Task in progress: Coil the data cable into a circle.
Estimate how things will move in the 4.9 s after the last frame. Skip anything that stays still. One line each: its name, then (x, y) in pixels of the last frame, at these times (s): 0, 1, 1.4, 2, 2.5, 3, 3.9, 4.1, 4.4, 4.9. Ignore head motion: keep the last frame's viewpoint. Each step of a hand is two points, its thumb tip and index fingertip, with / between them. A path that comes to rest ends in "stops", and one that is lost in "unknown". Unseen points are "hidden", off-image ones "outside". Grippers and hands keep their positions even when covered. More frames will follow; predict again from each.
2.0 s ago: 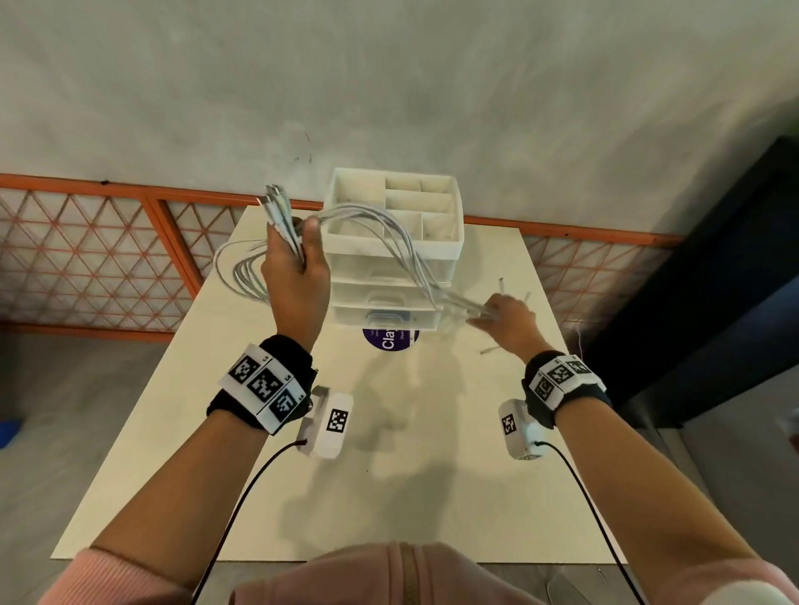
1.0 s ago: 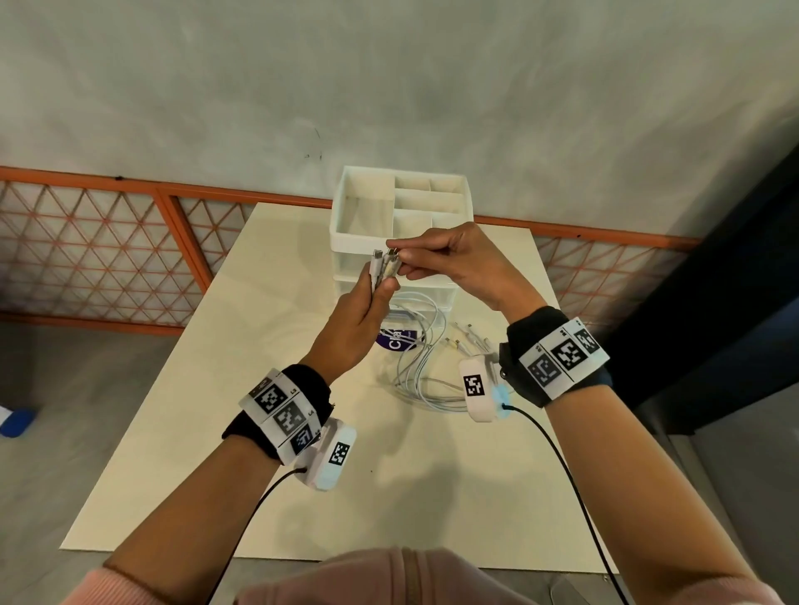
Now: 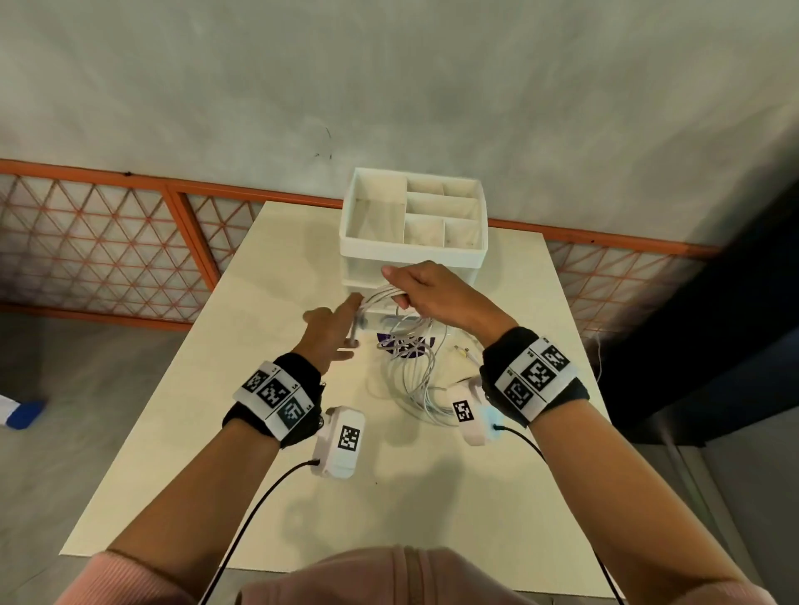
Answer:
bundle of white data cables: (406, 334) (400, 318) (399, 316) (389, 300) (374, 310) (390, 305) (405, 300) (407, 296) (413, 309) (435, 320)
left hand: (366, 289)/(352, 316) (385, 263)/(385, 289) (407, 271)/(421, 288) (350, 241)/(365, 265) (310, 231)/(324, 253) (391, 241)/(383, 271) (419, 261)/(429, 298) (424, 258)/(414, 296) (425, 269)/(429, 319) (466, 317)/(442, 355)
right hand: (381, 266)/(406, 304) (421, 254)/(418, 284) (406, 251)/(383, 283) (396, 275)/(389, 317) (396, 321)/(395, 358) (413, 314)/(405, 314) (408, 316)/(424, 259) (413, 308)/(443, 288) (424, 268)/(440, 293) (433, 239)/(441, 224)

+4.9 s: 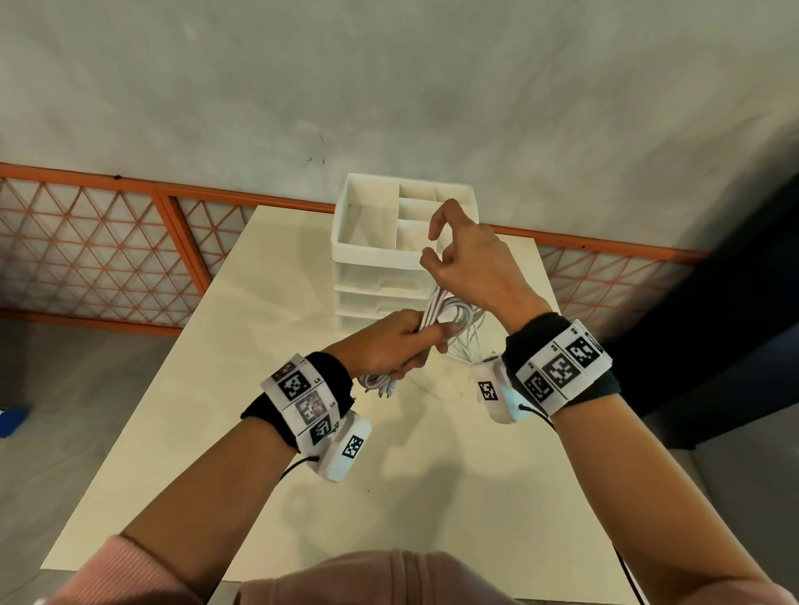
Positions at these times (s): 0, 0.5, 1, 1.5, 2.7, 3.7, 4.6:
bundle of white data cables: (427, 327) (406, 309) (409, 315) (399, 315) (356, 310) (390, 294) (400, 311)
left hand: (457, 324)/(434, 363) (424, 301)/(395, 330) (427, 281)/(433, 308) (420, 281)/(436, 305) (307, 254)/(320, 269) (397, 246)/(405, 273) (428, 290)/(409, 325)
right hand: (425, 246)/(433, 230) (451, 263)/(447, 314) (433, 263)/(422, 273) (423, 265)/(418, 279) (388, 341)/(367, 308) (416, 310)/(429, 289) (430, 278)/(459, 310)

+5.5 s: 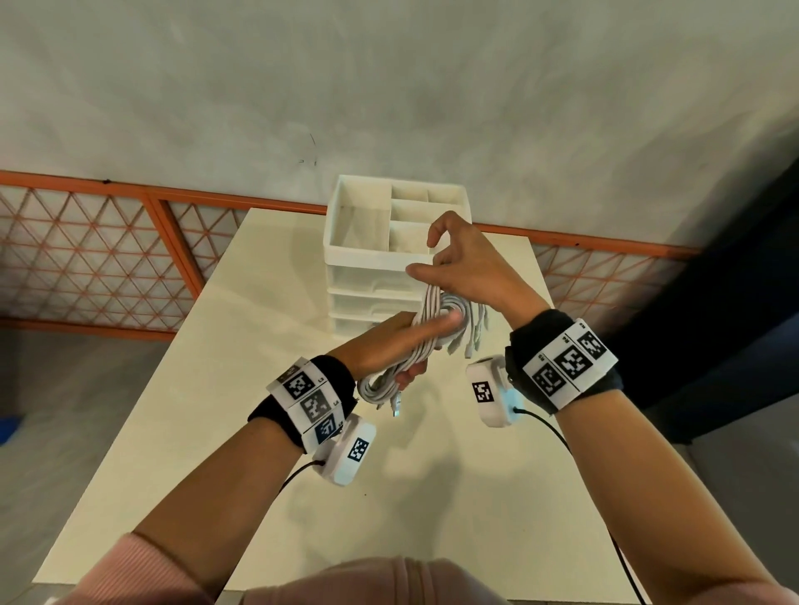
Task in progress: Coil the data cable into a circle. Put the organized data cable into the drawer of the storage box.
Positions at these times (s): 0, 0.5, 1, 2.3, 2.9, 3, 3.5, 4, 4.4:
bundle of white data cables: (422, 337) (399, 315) (396, 309) (396, 307) (405, 308) (407, 305) (395, 312) (394, 332) (404, 337)
left hand: (458, 302)/(431, 356) (403, 293)/(407, 327) (401, 277)/(404, 314) (399, 274)/(420, 269) (411, 294)/(428, 297) (415, 290)/(430, 294) (401, 280)/(404, 243) (377, 245)/(381, 281) (379, 257)/(386, 287)
right hand: (408, 266)/(430, 243) (448, 258)/(447, 278) (440, 259)/(441, 262) (407, 270)/(410, 274) (381, 339)/(375, 320) (386, 338)/(373, 314) (384, 352)/(393, 346) (380, 362)/(378, 356) (388, 332)/(390, 355)

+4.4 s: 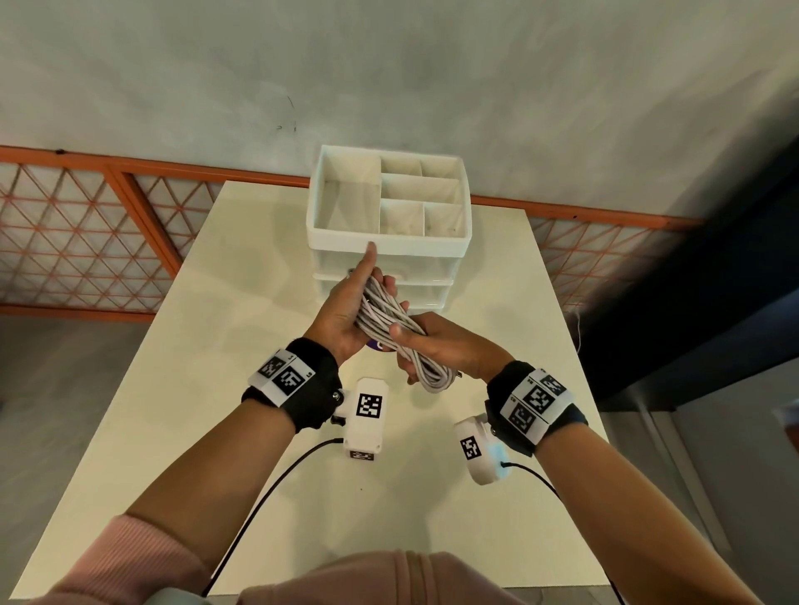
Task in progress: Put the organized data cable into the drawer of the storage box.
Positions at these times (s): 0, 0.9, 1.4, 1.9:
bundle of white data cables: (399, 332) (437, 339) (427, 303) (393, 313)
clear plastic drawer: (402, 301) (402, 301) (373, 306) (370, 317)
left hand: (370, 243)/(378, 277) (365, 270)/(394, 292) (367, 313)/(388, 327) (365, 329)/(390, 339)
right hand: (382, 328)/(385, 351) (421, 333)/(431, 363) (409, 303)/(422, 329) (370, 315)/(401, 326)

